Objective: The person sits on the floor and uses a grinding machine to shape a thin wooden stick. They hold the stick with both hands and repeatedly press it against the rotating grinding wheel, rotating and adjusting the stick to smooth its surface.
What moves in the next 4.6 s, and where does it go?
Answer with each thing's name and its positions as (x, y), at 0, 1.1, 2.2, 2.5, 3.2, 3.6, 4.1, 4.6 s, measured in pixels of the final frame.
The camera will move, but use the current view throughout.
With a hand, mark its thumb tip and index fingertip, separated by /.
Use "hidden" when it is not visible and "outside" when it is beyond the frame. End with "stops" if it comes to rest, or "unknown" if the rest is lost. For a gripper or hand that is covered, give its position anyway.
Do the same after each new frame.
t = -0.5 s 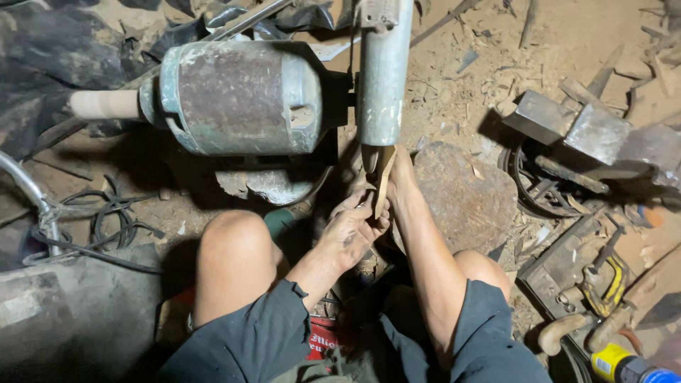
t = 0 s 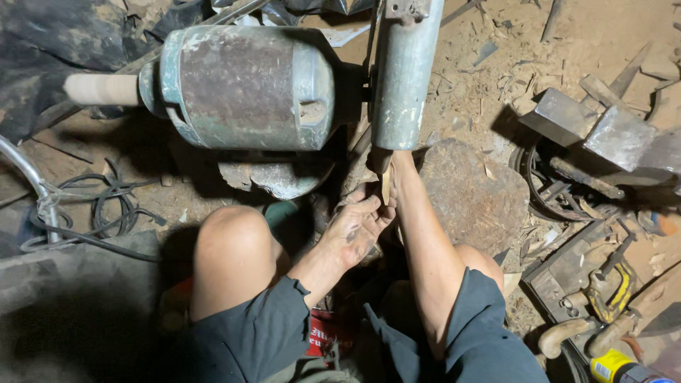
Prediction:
left hand: (377, 196)/(383, 179) (374, 179)/(381, 175) (368, 193)/(375, 184) (372, 187)/(379, 181) (373, 179)/(382, 170) (372, 184)/(376, 180) (370, 194)/(365, 189) (372, 190)/(362, 193)
right hand: (391, 133)/(380, 139) (390, 121)/(381, 126) (390, 132)/(379, 142) (388, 125)/(375, 126) (390, 123)/(380, 129) (391, 122)/(383, 124) (388, 129)/(376, 136) (387, 127)/(379, 135)

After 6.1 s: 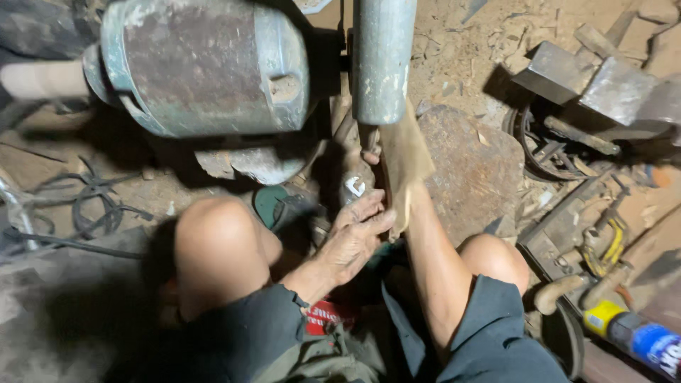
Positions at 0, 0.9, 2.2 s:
tan tape-wrapped knife with dark handle: (403, 157) (438, 167) (423, 201)
left hand: (389, 211)/(394, 192) (405, 248)/(410, 223) (281, 168)/(262, 146)
right hand: (390, 117)/(370, 120) (480, 132)/(420, 119) (451, 255)/(464, 239)

